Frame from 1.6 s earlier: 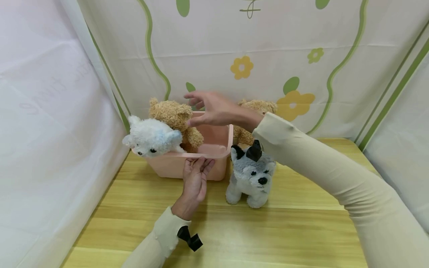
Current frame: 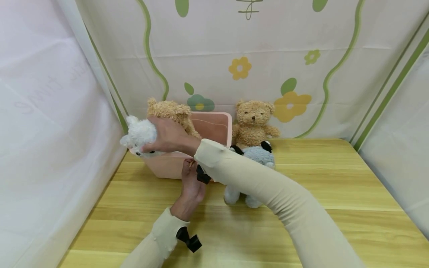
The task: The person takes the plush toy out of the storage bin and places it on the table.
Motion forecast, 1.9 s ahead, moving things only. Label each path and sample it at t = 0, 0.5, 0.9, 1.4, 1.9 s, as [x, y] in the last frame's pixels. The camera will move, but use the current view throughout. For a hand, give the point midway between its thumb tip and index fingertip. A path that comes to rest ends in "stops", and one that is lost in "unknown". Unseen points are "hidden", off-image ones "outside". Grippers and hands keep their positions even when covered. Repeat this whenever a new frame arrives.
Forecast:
white teddy bear: [145, 141] [146, 142] [151, 142] [158, 138] [162, 137]
right hand: [140, 133] [142, 136] [145, 130] [153, 122] [157, 119]

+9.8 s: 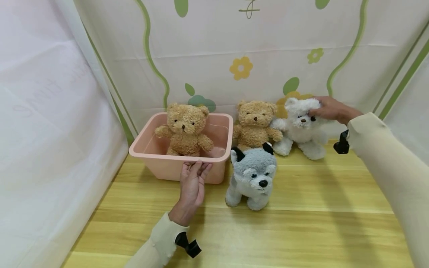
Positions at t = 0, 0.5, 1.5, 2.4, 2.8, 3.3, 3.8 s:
right hand: [308, 106] [306, 102] [307, 102] [312, 101] [314, 98] [310, 94] [298, 85]

